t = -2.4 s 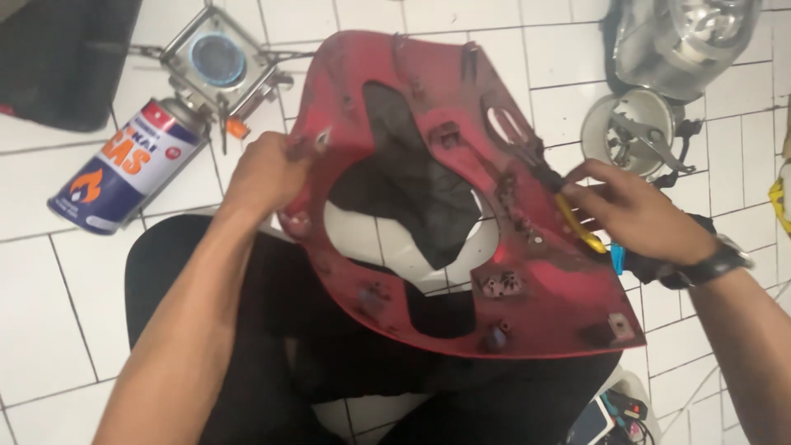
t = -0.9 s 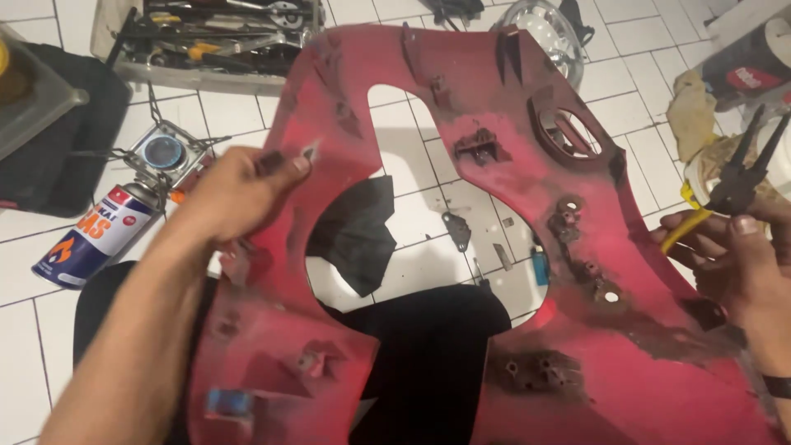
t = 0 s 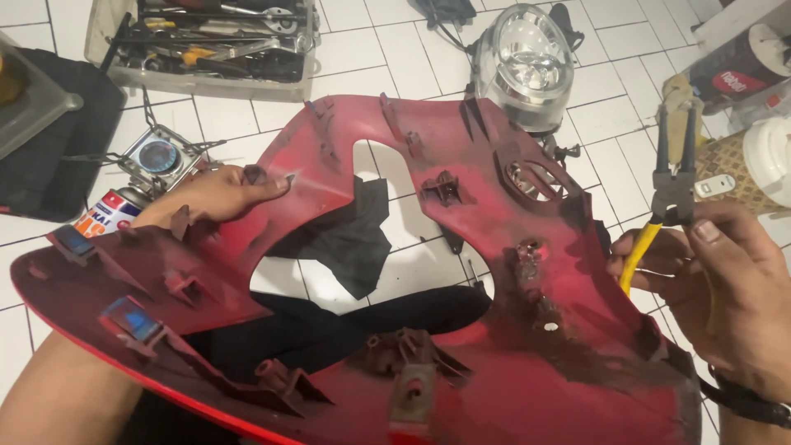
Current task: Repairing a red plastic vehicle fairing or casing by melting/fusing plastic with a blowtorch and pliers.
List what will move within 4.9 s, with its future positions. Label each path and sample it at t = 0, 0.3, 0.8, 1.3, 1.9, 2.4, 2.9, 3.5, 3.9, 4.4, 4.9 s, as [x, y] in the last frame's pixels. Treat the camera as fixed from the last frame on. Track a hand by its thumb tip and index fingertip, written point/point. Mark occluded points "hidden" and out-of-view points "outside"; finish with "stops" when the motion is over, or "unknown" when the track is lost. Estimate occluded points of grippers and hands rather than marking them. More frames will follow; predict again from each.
red plastic fairing panel: [395, 278] [393, 283] [370, 299] [382, 306] [381, 296] stops
yellow-handled pliers: [671, 204] [659, 201] [602, 214] [502, 210] [428, 221] [428, 235] [425, 237] [424, 243] [436, 241] stops
left hand: [284, 184]/[257, 216] [285, 193]/[279, 217] [253, 234]/[257, 242] [254, 263]/[245, 281] [265, 249]/[273, 256] stops
right hand: [702, 231]/[686, 227] [693, 223]/[679, 226] [641, 229]/[626, 232] [510, 235]/[518, 220] [431, 224]/[427, 238] [438, 239]/[432, 254] [430, 244]/[434, 258] [433, 249]/[431, 263] [449, 239]/[436, 255] [447, 240]/[431, 251] [453, 239]/[438, 252]

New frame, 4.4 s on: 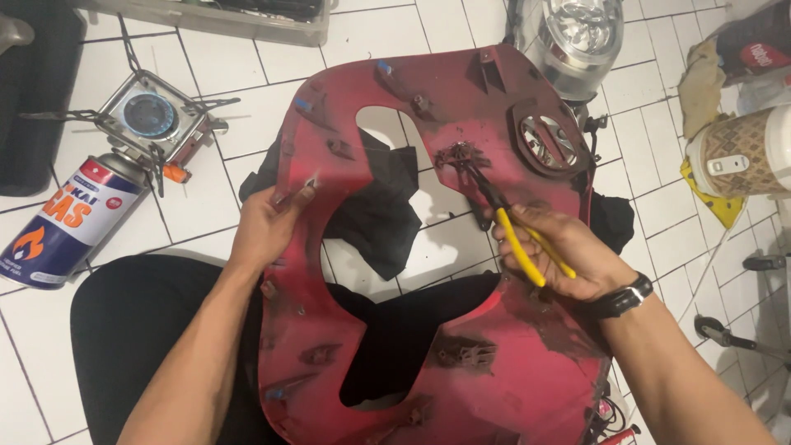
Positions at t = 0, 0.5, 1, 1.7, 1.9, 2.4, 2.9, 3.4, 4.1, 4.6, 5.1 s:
red plastic fairing panel: [429, 247] [427, 247] [431, 250] [428, 249] [427, 250] [427, 251] [426, 248] [403, 225] [396, 236] stops
yellow-handled pliers: [498, 205] [499, 203] [490, 207] [485, 209] [481, 214] [480, 218] [631, 177] [527, 220] [525, 275] [635, 308] [648, 187]
left hand: [309, 192]/[311, 195] [306, 193]/[309, 196] [310, 195]/[313, 200] [309, 193]/[311, 195] [309, 194]/[310, 196] [306, 195]/[309, 195] [300, 195]/[298, 198] [290, 205]/[273, 202] [335, 253]/[346, 213] [326, 187]/[284, 115] [343, 190]/[341, 175]
right hand: [520, 205]/[499, 215] [523, 205]/[503, 216] [505, 216]/[491, 227] [497, 222]/[485, 225] [492, 226]/[487, 226] [495, 231]/[480, 229] [640, 188]/[614, 184] [506, 271]/[505, 266] [499, 327]/[491, 310] [580, 343]/[576, 336] [618, 194]/[607, 203]

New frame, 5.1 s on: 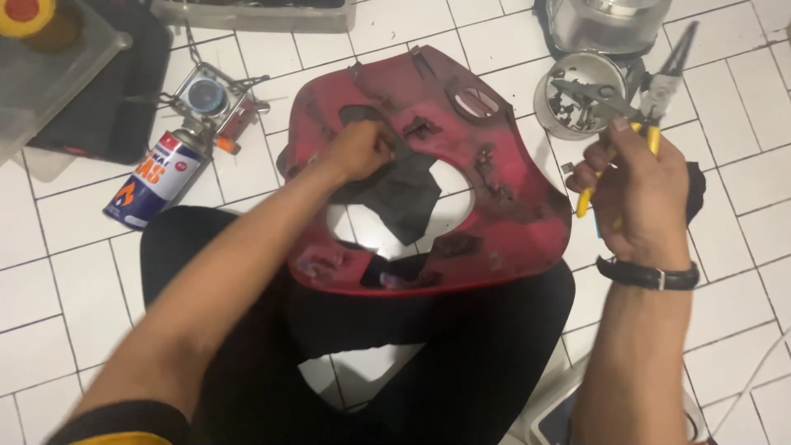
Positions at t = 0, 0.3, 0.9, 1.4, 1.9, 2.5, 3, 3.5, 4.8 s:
yellow-handled pliers: [650, 114] [575, 112] [547, 123] [538, 127] [535, 129] [536, 131] [531, 132] stops
left hand: [389, 155]/[391, 144] [404, 130]/[403, 120] [400, 125]/[402, 120] [400, 130]/[400, 124] [400, 131]/[401, 126] [385, 150]/[398, 139] [386, 161]/[399, 140] [387, 169]/[394, 149] [397, 134]/[400, 124]
right hand: [616, 124]/[610, 137] [555, 126]/[547, 134] [532, 138]/[521, 148] [525, 143]/[516, 152] [524, 146]/[513, 155] [525, 150]/[513, 160] [521, 148]/[509, 159] [521, 149]/[509, 161] [520, 152]/[506, 166]

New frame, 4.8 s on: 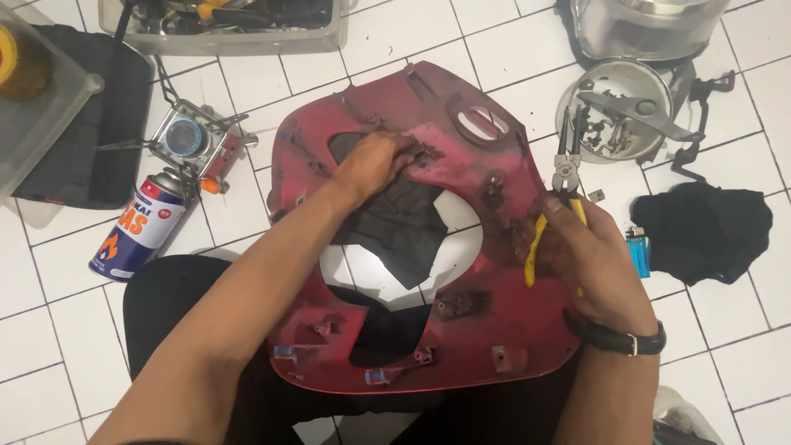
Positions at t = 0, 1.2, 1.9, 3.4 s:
left hand: [410, 158]/[414, 145] [412, 160]/[431, 143] [408, 152]/[416, 144] [412, 151]/[412, 142]

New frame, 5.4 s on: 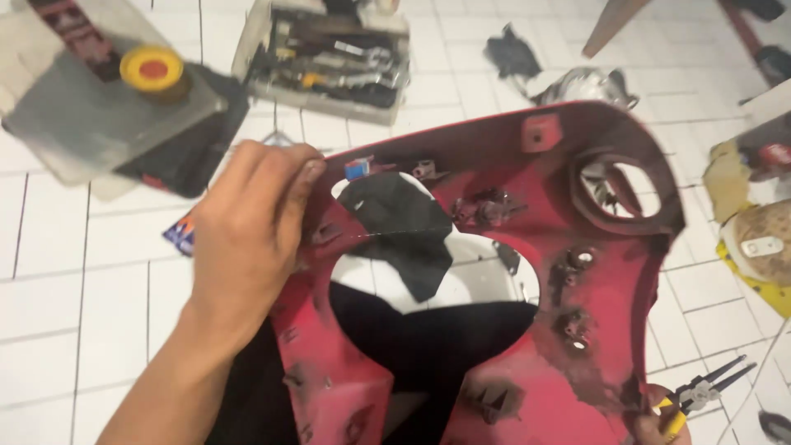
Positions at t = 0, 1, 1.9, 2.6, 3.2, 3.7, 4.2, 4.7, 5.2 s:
red plastic fairing panel: [470, 297] [444, 317] [432, 316] [423, 310] [443, 311] [423, 314] [429, 331] [422, 331] [420, 327]
yellow-handled pliers: [692, 399] [646, 393] [649, 386] [642, 382] [645, 386] [648, 389] [664, 407] [656, 406] [655, 407]
left hand: [314, 168]/[311, 159] [538, 398]/[542, 382] [298, 277]/[283, 259] [290, 268]/[286, 263] [663, 388]/[700, 361] [410, 256]/[394, 236] [419, 262]/[404, 235] [421, 262]/[413, 234] [418, 263]/[413, 234]
right hand: [648, 440]/[656, 424] [593, 404]/[608, 392] [596, 399]/[612, 393] [593, 396]/[608, 395] [596, 399]/[606, 394] [595, 403]/[610, 392] [613, 421]/[627, 414] [605, 419]/[620, 415] [602, 421]/[619, 417]

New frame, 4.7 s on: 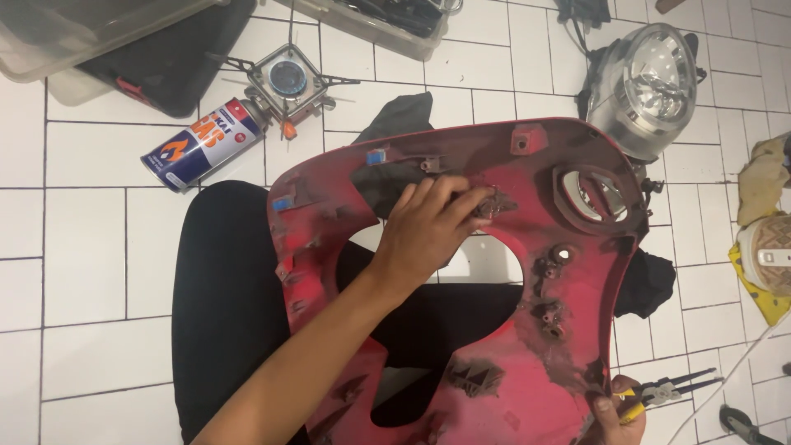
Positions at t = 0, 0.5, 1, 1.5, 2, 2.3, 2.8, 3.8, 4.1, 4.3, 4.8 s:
red plastic fairing panel: [449, 290] [448, 288] [448, 284] [444, 282] [444, 276] [443, 273] [444, 275] [450, 273] [451, 259] [443, 242] [429, 239]
yellow-handled pliers: [651, 394] [652, 397] [649, 394] [647, 395] [649, 390] [649, 387] [645, 392] [652, 389] [661, 343] [638, 309] [628, 293]
left hand: [485, 225]/[486, 192] [484, 227]/[488, 192] [485, 224]/[488, 191] [483, 222]/[499, 194] [471, 210]/[495, 199] [475, 212]/[493, 191] [477, 215]/[479, 193] [306, 221]/[303, 207] [360, 143]/[353, 140] [374, 151]/[347, 143] [366, 171]/[332, 158]
right hand: [597, 396]/[611, 394] [597, 399]/[612, 397] [595, 397]/[609, 396] [597, 400]/[608, 394] [595, 394]/[607, 389] [594, 394]/[607, 388] [592, 399]/[605, 394] [600, 397]/[612, 395] [620, 344]/[618, 337] [607, 315]/[604, 310] [611, 299]/[598, 303]

